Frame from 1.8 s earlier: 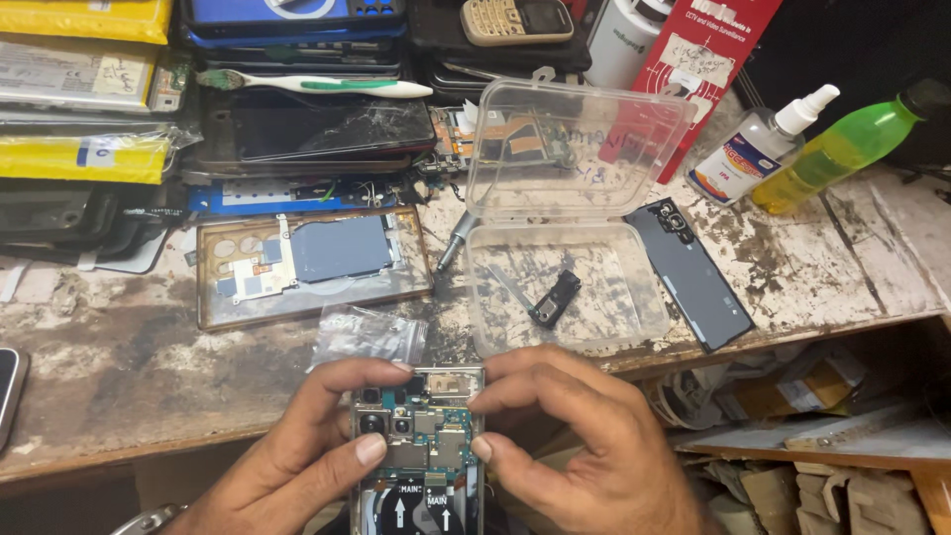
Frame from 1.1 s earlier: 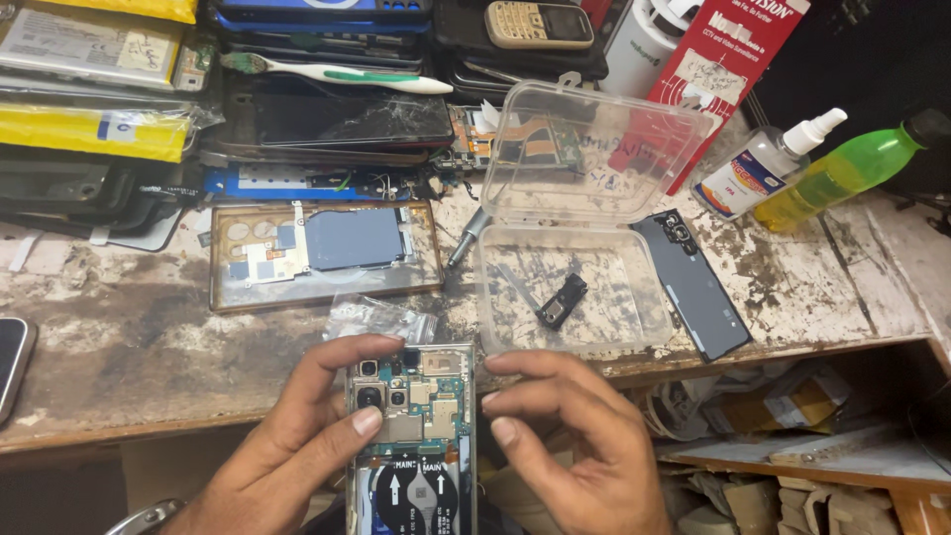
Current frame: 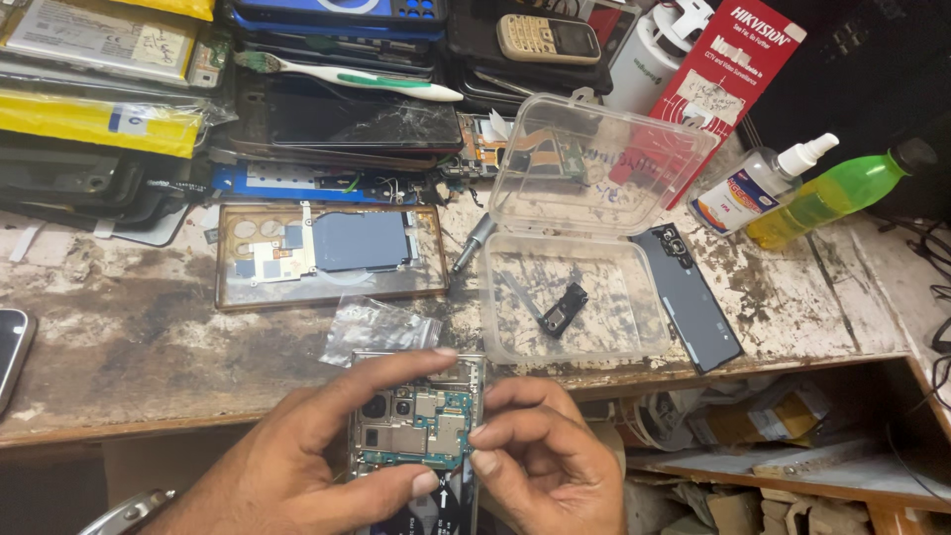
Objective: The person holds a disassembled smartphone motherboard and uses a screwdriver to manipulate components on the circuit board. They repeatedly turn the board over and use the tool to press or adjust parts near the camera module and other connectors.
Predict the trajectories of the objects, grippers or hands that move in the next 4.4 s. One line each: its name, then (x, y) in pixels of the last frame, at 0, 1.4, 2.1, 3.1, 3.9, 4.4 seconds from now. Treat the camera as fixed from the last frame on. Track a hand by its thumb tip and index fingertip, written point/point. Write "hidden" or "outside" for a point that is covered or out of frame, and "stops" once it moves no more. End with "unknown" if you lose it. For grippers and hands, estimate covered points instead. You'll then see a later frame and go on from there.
opened smartphone with exposed motherboard: (418, 449) (386, 424) (265, 381) (259, 466) (338, 429) (350, 436)
silver precision screwdriver: (473, 244) (473, 244) hidden hidden (487, 404) (486, 393)
left hand: (419, 486)/(448, 370) (371, 443)/(393, 393) (271, 444)/(292, 374) (256, 486)/(288, 400) (337, 444)/(350, 368) (351, 449)/(367, 377)
right hand: (481, 454)/(482, 443) (516, 431)/(532, 419) (411, 252)/(404, 243) (426, 206)/(406, 202) (511, 386)/(524, 364) (531, 374)/(529, 349)

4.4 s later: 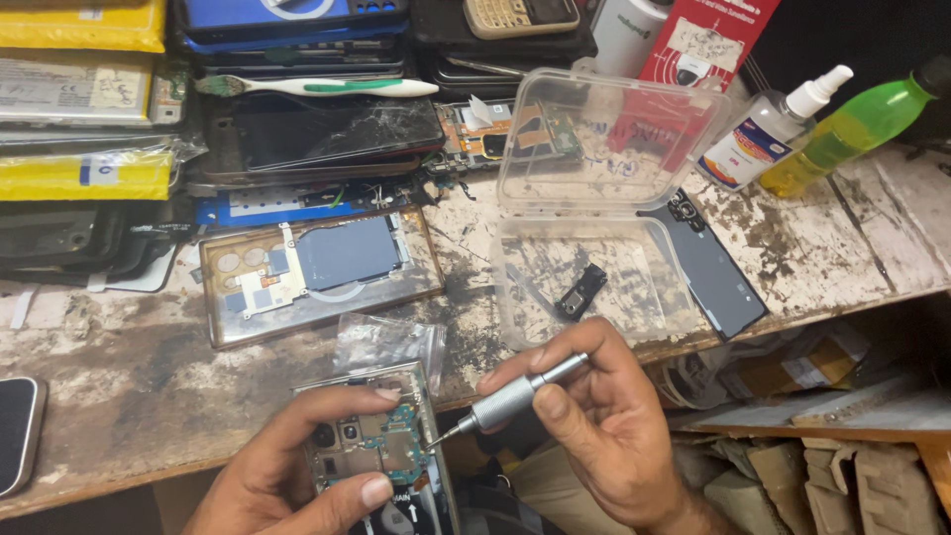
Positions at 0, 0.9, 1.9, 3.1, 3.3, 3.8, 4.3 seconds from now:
opened smartphone with exposed motherboard: (377, 468) (364, 497) (375, 499) (379, 469) (381, 467) (383, 475) (344, 483)
silver precision screwdriver: (508, 400) (510, 448) (556, 462) (524, 444) (524, 439) (516, 415) (506, 417)
left hand: (380, 481)/(386, 405) (360, 501)/(366, 441) (370, 514)/(383, 451) (372, 484)/(375, 361) (370, 479)/(380, 359) (374, 480)/(380, 365) (343, 469)/(334, 349)
right hand: (547, 392)/(542, 364) (553, 442)/(555, 408) (601, 470)/(621, 426) (454, 447)/(459, 401) (454, 444)/(461, 386) (458, 456)/(455, 392) (447, 426)/(439, 383)

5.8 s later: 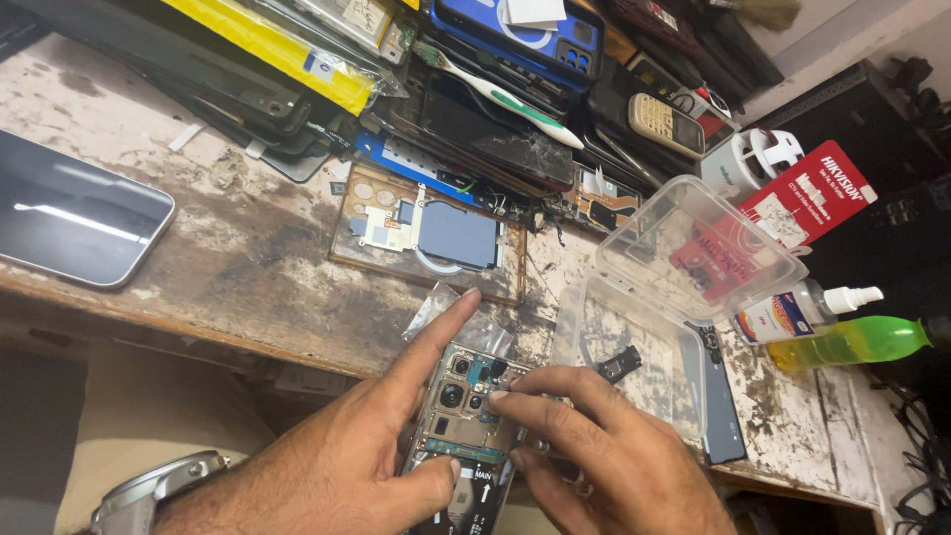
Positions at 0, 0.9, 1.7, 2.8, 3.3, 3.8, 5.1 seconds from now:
opened smartphone with exposed motherboard: (464, 446) (461, 441) (473, 451) (485, 461) (491, 457) (489, 454) (486, 452)
silver precision screwdriver: hidden (557, 480) (586, 485) (577, 483) (604, 495) (596, 486) hidden
left hand: (440, 473)/(456, 299) (435, 469)/(456, 289) (426, 462)/(479, 312) (456, 488)/(487, 322) (466, 487)/(481, 323) (469, 477)/(473, 330) (442, 475)/(476, 343)
right hand: (522, 463)/(501, 406) (526, 462)/(507, 402) (538, 462)/(522, 407) (553, 473)/(528, 403) (551, 468)/(539, 409) (555, 464)/(540, 406) (544, 471)/(525, 387)

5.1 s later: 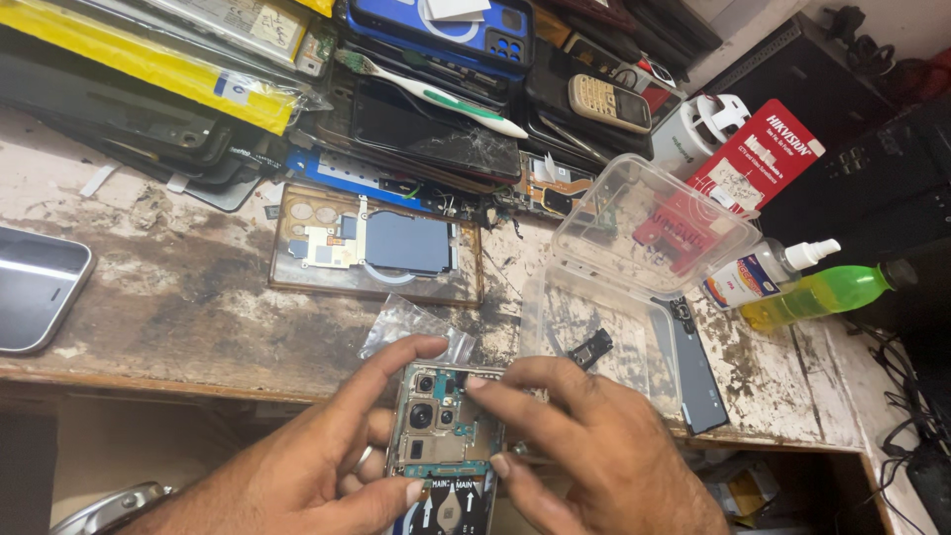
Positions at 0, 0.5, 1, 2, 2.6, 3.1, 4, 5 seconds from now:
opened smartphone with exposed motherboard: (447, 459) (446, 458) (428, 456) (464, 469) (481, 498) (471, 493) (475, 502) (492, 486)
silver precision screwdriver: hidden hidden hidden (639, 456) (622, 433) (628, 420) (618, 436) (600, 485)
left hand: (404, 489)/(432, 349) (409, 492)/(427, 351) (385, 481)/(398, 344) (432, 485)/(440, 361) (457, 516)/(455, 383) (449, 510)/(447, 379) (445, 525)/(458, 386) (455, 510)/(473, 374)
right hand: (508, 470)/(477, 389) (509, 466)/(474, 400) (697, 404)/(643, 434) (652, 469)/(657, 435) (643, 424)/(603, 362) (651, 415)/(621, 356) (640, 425)/(603, 366) (612, 487)/(630, 451)

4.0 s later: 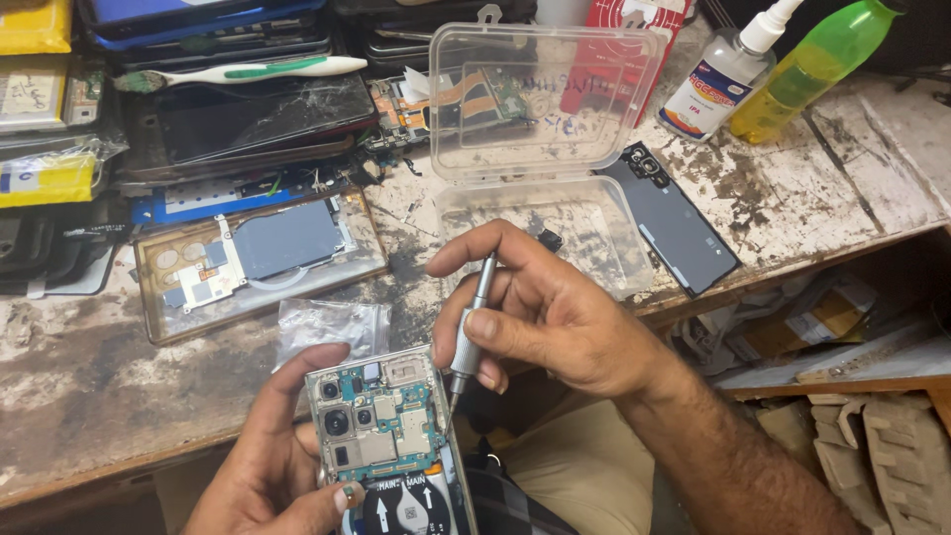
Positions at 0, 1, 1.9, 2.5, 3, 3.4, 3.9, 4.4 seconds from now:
opened smartphone with exposed motherboard: (389, 453) (387, 435) (363, 439) (361, 445) (336, 454) (343, 450) stops
silver precision screwdriver: (470, 339) (506, 391) (482, 409) (487, 412) (474, 409) (477, 412) (546, 415) (528, 492)
left hand: (354, 488)/(339, 348) (346, 473)/(340, 331) (319, 484)/(323, 337) (312, 491)/(317, 344) (284, 509)/(293, 341) (309, 502)/(301, 337) (308, 500)/(296, 341) (310, 509)/(300, 345)
right hand: (478, 319)/(440, 268) (515, 389)/(535, 341) (499, 410)/(513, 382) (502, 412)/(514, 392) (493, 403)/(502, 384) (499, 418)/(512, 389) (558, 375)/(546, 312) (455, 515)/(447, 452)

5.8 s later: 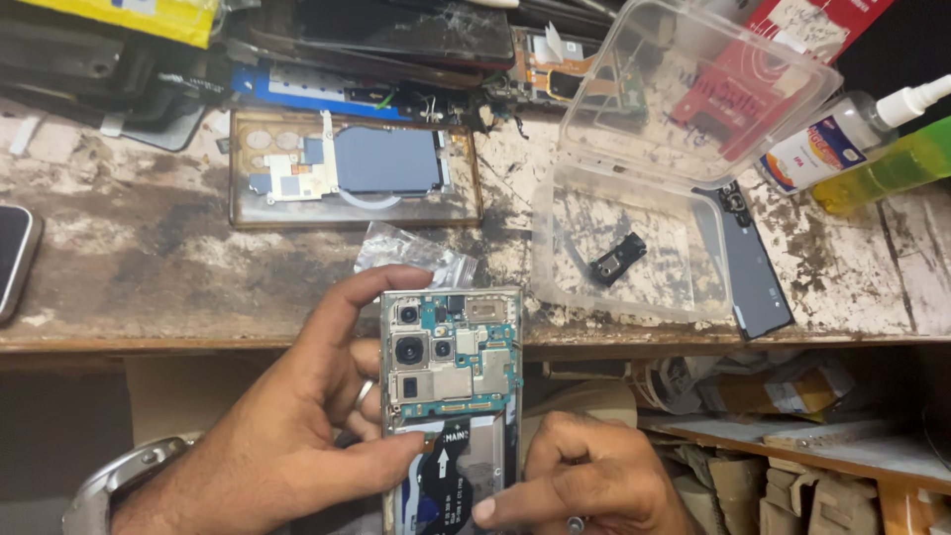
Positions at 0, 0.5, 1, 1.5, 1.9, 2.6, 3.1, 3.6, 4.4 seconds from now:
opened smartphone with exposed motherboard: (452, 409) (455, 406) (446, 399) (471, 395) (457, 397) (454, 408) (470, 421) (468, 419) (466, 413)
silver precision screwdriver: (575, 525) (583, 472) (578, 472) (597, 478) (594, 471) (733, 398) (694, 371) (670, 389) (737, 362)
left hand: (415, 447)/(410, 279) (418, 445)/(424, 283) (416, 423)/(399, 286) (440, 422)/(420, 285) (433, 420)/(409, 286) (448, 426)/(421, 290) (460, 440)/(435, 301) (452, 439)/(424, 298) (445, 435)/(416, 286)
right hand: (528, 531)/(498, 505) (488, 444)/(537, 385) (500, 422)/(538, 397) (523, 418)/(550, 409) (516, 421)/(544, 415) (829, 393)/(711, 381) (697, 390)/(702, 341) (672, 413)/(672, 363) (696, 377)/(661, 344)

